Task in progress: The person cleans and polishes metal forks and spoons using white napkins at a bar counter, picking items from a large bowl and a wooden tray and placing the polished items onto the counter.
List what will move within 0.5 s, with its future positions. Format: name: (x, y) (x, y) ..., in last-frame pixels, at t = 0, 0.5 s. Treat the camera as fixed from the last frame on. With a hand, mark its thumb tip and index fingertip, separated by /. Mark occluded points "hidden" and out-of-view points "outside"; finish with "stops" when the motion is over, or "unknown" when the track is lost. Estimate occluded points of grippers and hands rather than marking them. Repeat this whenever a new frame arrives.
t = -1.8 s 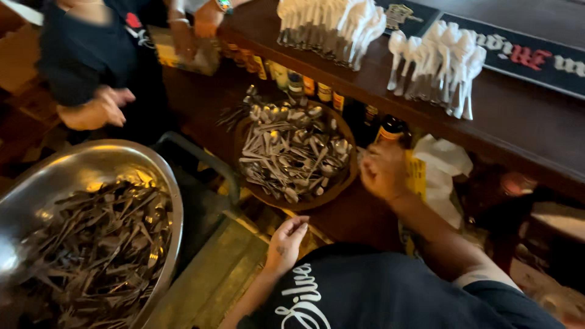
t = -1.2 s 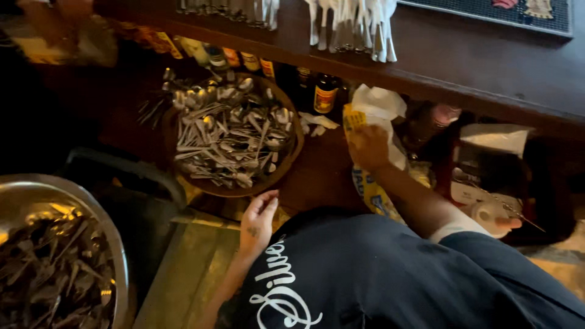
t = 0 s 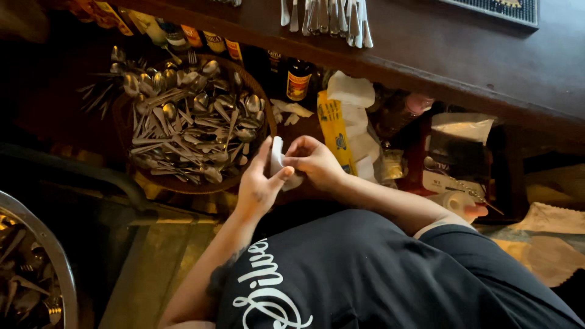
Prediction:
left hand: (291, 168)/(270, 138) (279, 161)/(272, 141)

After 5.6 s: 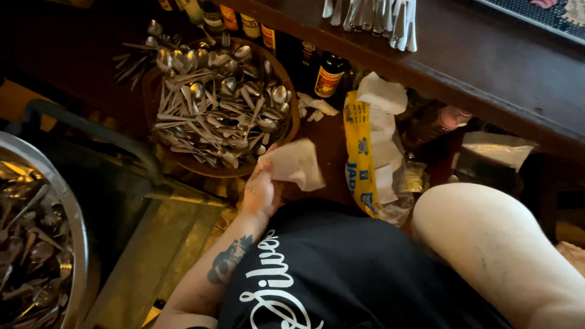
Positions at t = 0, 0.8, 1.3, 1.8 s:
stack of white napkins: (296, 164) (293, 164) (260, 181) (250, 188)
left hand: (266, 159)/(275, 147) (262, 160)/(271, 148) (234, 176)/(237, 162) (225, 185)/(229, 171)
right hand: outside (295, 213)/(275, 202) (313, 110)/(310, 109) (317, 111)/(315, 98)

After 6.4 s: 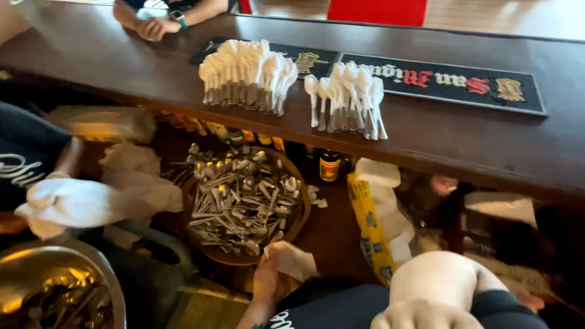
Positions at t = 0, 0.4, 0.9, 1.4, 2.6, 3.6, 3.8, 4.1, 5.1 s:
stack of white napkins: (292, 260) (300, 251) (279, 255) (281, 274) (287, 269) (286, 259) (283, 262) (286, 256) (268, 243)
crumpled white tissue: hidden (383, 323) (291, 269) (326, 197) (318, 189) stops
white paper napkin: hidden hidden hidden hidden (366, 161) (369, 160) (368, 160) (368, 159) (290, 255)
left hand: (274, 250)/(280, 240) (275, 246)/(282, 236) (269, 247)/(275, 237) (260, 266)/(267, 259) (264, 257)/(273, 251) (265, 254)/(270, 243) (265, 254)/(270, 243) (264, 254)/(269, 243) (258, 237)/(266, 222)
right hand: outside outside (313, 259)/(302, 268) (332, 205)/(328, 194) (377, 163)/(374, 157) (378, 162)/(376, 159) (380, 162)/(378, 161) (381, 165)/(377, 158) (286, 234)/(283, 233)

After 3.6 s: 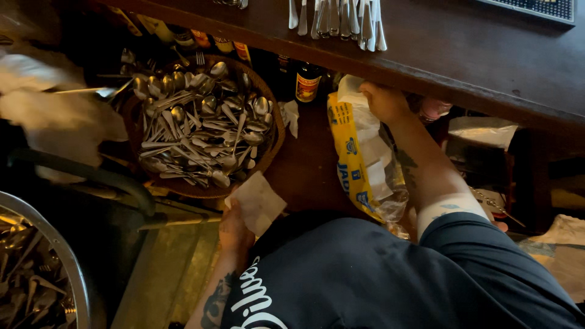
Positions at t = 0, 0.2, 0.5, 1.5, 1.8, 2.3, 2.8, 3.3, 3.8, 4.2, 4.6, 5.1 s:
stack of white napkins: (257, 203) (254, 207) (256, 201) (235, 194) (238, 195) (241, 201) (254, 203) stops
white paper napkin: (353, 90) (351, 89) (353, 89) (261, 205) (259, 205) (266, 212) (274, 214) stops
left hand: (234, 200)/(238, 187) (233, 200)/(238, 187) (232, 200)/(237, 188) (222, 188)/(230, 170) (221, 190)/(232, 171) (218, 193)/(235, 175) (244, 215)/(232, 172) stops
right hand: (363, 92)/(361, 88) (365, 92)/(363, 91) (367, 97)/(363, 88) (256, 183)/(252, 181) (250, 197)/(252, 183) (254, 198)/(254, 195) (257, 194)/(253, 182) stops

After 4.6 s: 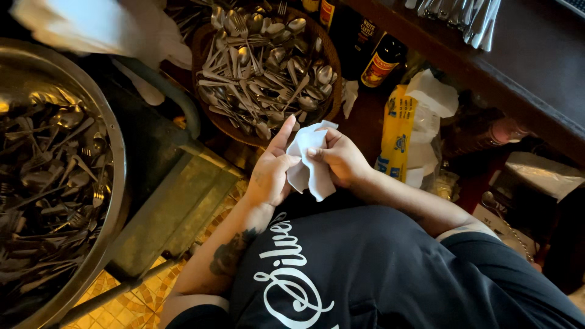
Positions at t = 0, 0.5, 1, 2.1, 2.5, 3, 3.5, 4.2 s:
left hand: (294, 158)/(294, 118) (292, 158)/(294, 119) (291, 157)/(294, 119) (291, 159)/(294, 120) (292, 161)/(294, 122) (295, 159)/(295, 123) (295, 151)/(282, 121) (285, 154)/(265, 122)

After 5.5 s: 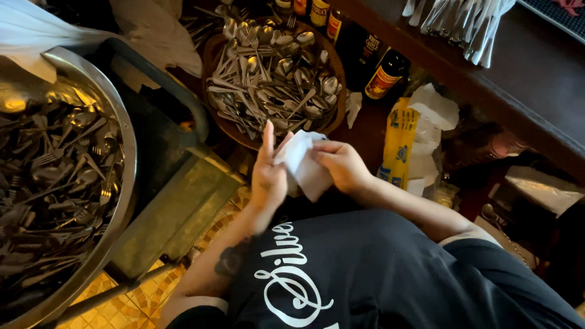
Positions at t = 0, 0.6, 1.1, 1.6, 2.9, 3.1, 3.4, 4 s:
stack of white napkins: (300, 157) (201, 238) (168, 292) (198, 236) (195, 251) (188, 258) (166, 268) (175, 291)
white paper napkin: (313, 175) (306, 148) (262, 193) (233, 237) hidden hidden hidden hidden
left hand: (288, 156)/(270, 123) (171, 247)/(168, 232) (159, 293)/(146, 282) (186, 237)/(178, 211) (183, 269)/(178, 246) (175, 274)/(177, 260) (164, 279)/(141, 271) (173, 298)/(167, 294)
right hand: (312, 152)/(305, 153) (314, 128)/(311, 131) (260, 179)/(253, 178) (215, 224)/(210, 216) (213, 214)/(219, 216) (241, 188)/(247, 184) (279, 142)/(283, 139) (291, 109)/(293, 103)

